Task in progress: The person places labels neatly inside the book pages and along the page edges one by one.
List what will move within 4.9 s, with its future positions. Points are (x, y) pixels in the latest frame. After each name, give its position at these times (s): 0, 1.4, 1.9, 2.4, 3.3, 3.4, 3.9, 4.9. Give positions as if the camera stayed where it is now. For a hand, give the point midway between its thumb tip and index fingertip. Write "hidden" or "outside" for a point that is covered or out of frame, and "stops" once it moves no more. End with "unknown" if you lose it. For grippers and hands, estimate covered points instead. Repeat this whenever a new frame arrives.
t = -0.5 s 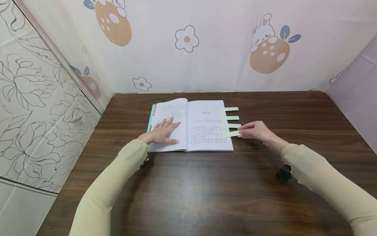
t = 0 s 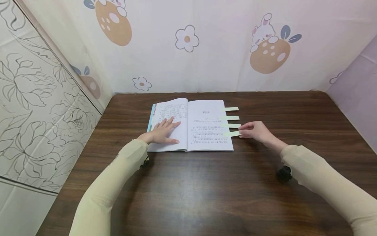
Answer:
right hand: (247, 131) (233, 146) (229, 146) unknown

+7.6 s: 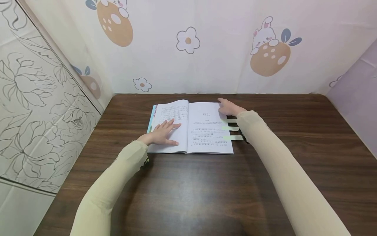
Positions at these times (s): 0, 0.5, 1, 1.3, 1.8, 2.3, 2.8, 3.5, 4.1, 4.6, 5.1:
printed book page: (208, 127) (208, 127) (208, 127) (208, 126) (208, 124) (208, 122) (201, 121) (188, 115) (175, 117) (172, 119) (171, 122)
right hand: (225, 103) (226, 103) (225, 102) (225, 101) (229, 94) (229, 93) (219, 102) (200, 120) (191, 129) (187, 132) (187, 134)

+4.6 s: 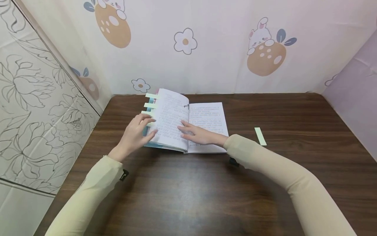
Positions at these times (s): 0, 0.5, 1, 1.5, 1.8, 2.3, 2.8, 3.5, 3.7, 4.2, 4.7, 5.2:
left hand: (160, 127) (178, 130) (180, 130) unknown
right hand: (185, 131) (185, 133) (185, 135) (189, 137) (199, 136) (222, 131) (243, 129) (265, 132) (266, 134) (268, 138) stops

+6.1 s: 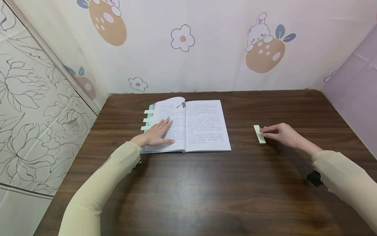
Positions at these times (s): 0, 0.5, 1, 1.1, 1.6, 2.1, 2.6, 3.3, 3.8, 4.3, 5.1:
pale green sticky label: (259, 132) (259, 130) (261, 128) (261, 127) (263, 126) (267, 120) (266, 118) (255, 113) (245, 106) (237, 102) (224, 103)
right hand: (269, 133) (271, 130) (275, 126) (276, 125) (279, 123) (283, 116) (282, 115) (272, 113) (262, 107) (252, 101) (238, 99)

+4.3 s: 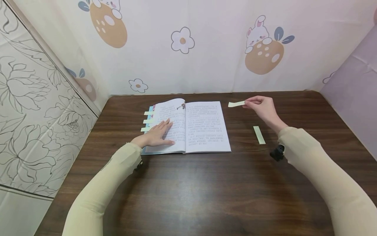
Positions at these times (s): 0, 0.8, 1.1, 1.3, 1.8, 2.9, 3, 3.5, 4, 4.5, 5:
pale green sticky label: (237, 104) (224, 104) (223, 105) (222, 107) (221, 108) (223, 108) (223, 108) (222, 109) (224, 109) stops
right hand: (252, 102) (238, 100) (237, 102) (236, 103) (234, 104) (236, 104) (236, 103) (227, 107) (220, 113) (218, 114) (217, 115)

